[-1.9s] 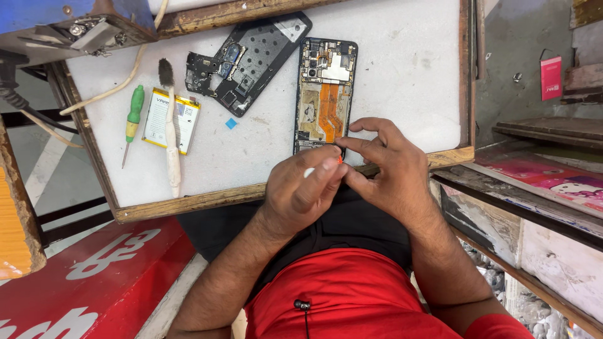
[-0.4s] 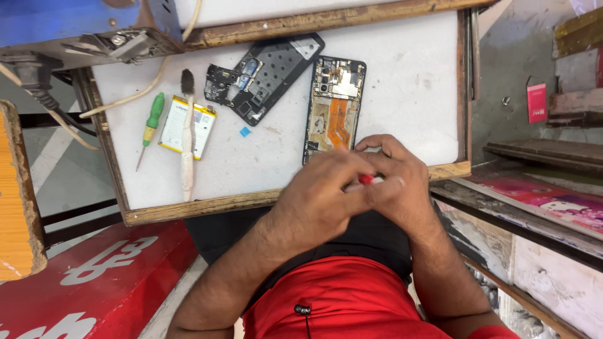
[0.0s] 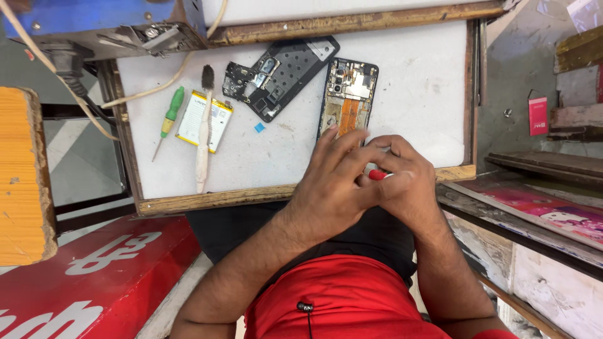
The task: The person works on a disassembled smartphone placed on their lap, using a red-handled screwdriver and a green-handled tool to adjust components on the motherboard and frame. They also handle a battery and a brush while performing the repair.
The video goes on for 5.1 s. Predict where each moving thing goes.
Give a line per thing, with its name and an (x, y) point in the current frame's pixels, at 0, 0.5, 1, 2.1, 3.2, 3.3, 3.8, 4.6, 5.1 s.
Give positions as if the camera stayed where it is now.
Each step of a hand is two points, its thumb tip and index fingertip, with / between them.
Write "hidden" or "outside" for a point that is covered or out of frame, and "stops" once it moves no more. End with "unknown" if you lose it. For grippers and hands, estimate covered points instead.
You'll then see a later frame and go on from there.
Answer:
red-handled screwdriver: (374, 174) (368, 175) (375, 173) (277, 70) (257, 136) (256, 136) (262, 145) (271, 155) (272, 155)
left hand: (376, 182)/(410, 179) (376, 177)/(409, 174) (375, 179)/(411, 178) (284, 73)/(253, 32) (265, 134)/(226, 100) (266, 135)/(228, 101) (278, 147)/(236, 118) (289, 155)/(248, 135) (291, 158)/(250, 139)
right hand: (362, 176)/(365, 155) (369, 173)/(365, 158) (362, 176)/(365, 157) (358, 174)/(362, 146) (303, 156)/(302, 146) (305, 157)/(303, 147) (307, 157)/(309, 152) (304, 154)/(305, 146) (302, 152)/(305, 146)

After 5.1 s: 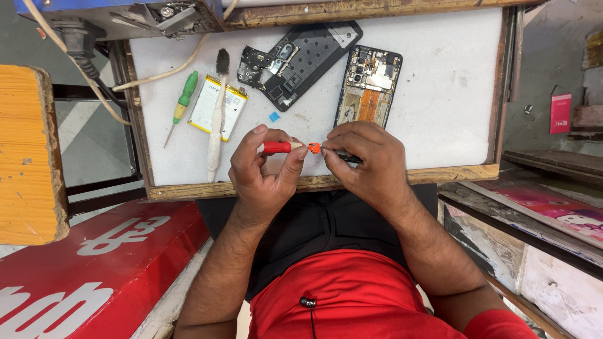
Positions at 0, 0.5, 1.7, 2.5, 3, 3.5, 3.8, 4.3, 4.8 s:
red-handled screwdriver: (287, 147) (289, 148) (329, 159) hidden hidden hidden (342, 153) (339, 154) hidden
left hand: (306, 150)/(266, 129) (305, 147)/(266, 129) (342, 165)/(338, 156) (345, 169)/(367, 151) (340, 165)/(359, 144) (345, 167)/(363, 147) (338, 160)/(352, 137) (349, 171)/(368, 157) (336, 169)/(355, 158)
right hand: (318, 145)/(321, 139) (324, 150)/(328, 134) (343, 166)/(344, 147) (348, 170)/(352, 156) (349, 171)/(350, 157) (351, 169)/(352, 157) (349, 170)/(347, 156) (353, 168)/(351, 149) (348, 153)/(344, 143)

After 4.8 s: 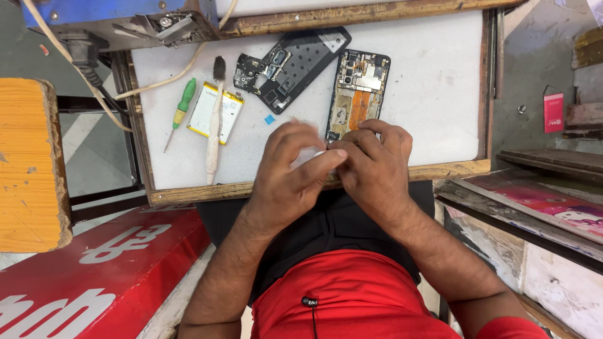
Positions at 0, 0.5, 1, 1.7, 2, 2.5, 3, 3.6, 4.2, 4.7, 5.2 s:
red-handled screwdriver: hidden hidden hidden (366, 159) (359, 162) (369, 164) (345, 148) (346, 151) (355, 162) (354, 157) (344, 150)
left hand: (327, 169)/(343, 157) (328, 168)/(339, 156) (322, 159)/(333, 141) (369, 165)/(367, 148) (375, 167)/(377, 161) (379, 171)/(388, 167) (349, 154)/(330, 128) (349, 156)/(334, 131) (365, 166)/(366, 159) (361, 163)/(354, 151) (348, 154)/(330, 134)
right hand: (339, 153)/(334, 143) (387, 147)/(389, 151) (389, 138)/(400, 139) (365, 150)/(379, 145) (366, 148)/(380, 144) (366, 147)/(380, 142) (367, 150)/(372, 141) stops

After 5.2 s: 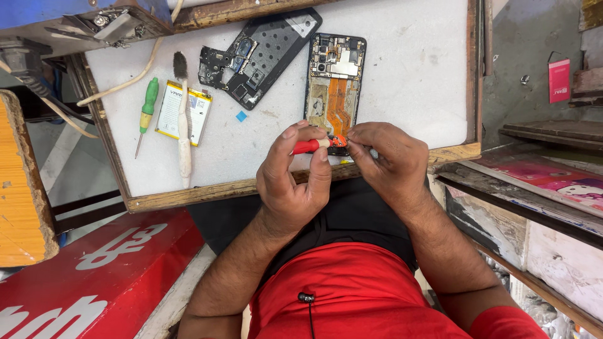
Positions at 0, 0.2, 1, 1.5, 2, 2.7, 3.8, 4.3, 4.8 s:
red-handled screwdriver: (316, 145) (315, 144) (325, 146) (324, 142) (325, 140) (327, 142) (337, 134) hidden hidden
left hand: (324, 148)/(294, 129) (324, 148)/(292, 127) (339, 143)/(318, 133) (340, 141)/(315, 122) (338, 140)/(307, 118) (343, 142)/(309, 122) (365, 141)/(360, 124) (370, 149)/(389, 133) (371, 154)/(401, 142)
right hand: (345, 138)/(353, 134) (347, 139)/(353, 134) (347, 138)/(354, 134) (346, 136)/(352, 133) (346, 136)/(354, 132) (348, 135)/(355, 133) (432, 112)/(414, 122) (432, 113)/(415, 122) (400, 110)/(398, 107)

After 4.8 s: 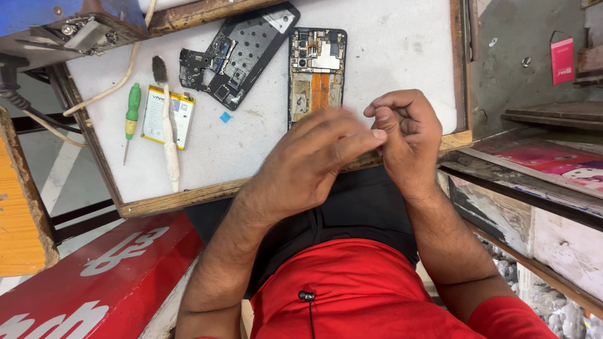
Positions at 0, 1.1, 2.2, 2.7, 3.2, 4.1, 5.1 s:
red-handled screwdriver: hidden hidden (362, 137) (231, 134) (121, 132) (125, 128) (125, 128)
opened smartphone with orange flex cable: (317, 85) (317, 85) (317, 85) (317, 85) (317, 85) (269, 126) (269, 134)
left hand: (352, 151)/(377, 138) (353, 138)/(378, 124) (356, 145)/(392, 136) (292, 131)/(290, 112) (124, 138)/(87, 112) (246, 179)/(248, 139) (141, 135)/(126, 133)
right hand: (381, 105)/(379, 101) (374, 103)/(369, 90) (390, 106)/(390, 86) (386, 107)/(382, 94) (380, 111)/(371, 98) (386, 105)/(379, 96) (384, 113)/(378, 107)

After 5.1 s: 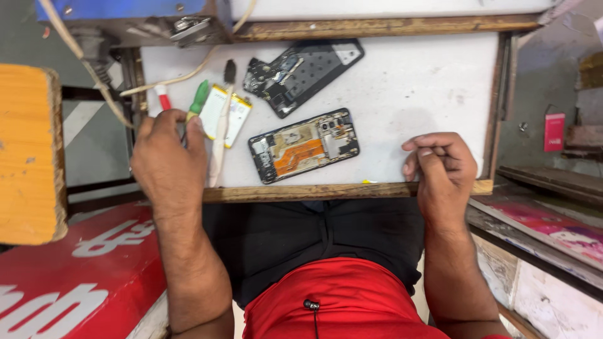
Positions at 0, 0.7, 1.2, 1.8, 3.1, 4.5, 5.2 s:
green-handled screwdriver: (193, 112) (260, 130) (270, 124) (377, 171) (284, 123) (287, 136) (337, 172)
opened smartphone with orange flex cable: (304, 146) (304, 146) (304, 146) (370, 126) (383, 138) stops
left hand: (195, 123)/(181, 119) (248, 138)/(248, 118) (264, 139)/(260, 121) (365, 182)/(369, 161) (290, 131)/(290, 116) (298, 140)/(263, 108) (349, 185)/(324, 156)
right hand: (424, 148)/(421, 141) (422, 134)/(416, 128) (369, 159)/(373, 143) (389, 120)/(391, 102) (424, 97)/(426, 86) (353, 175)/(366, 175) (351, 179)/(366, 174)

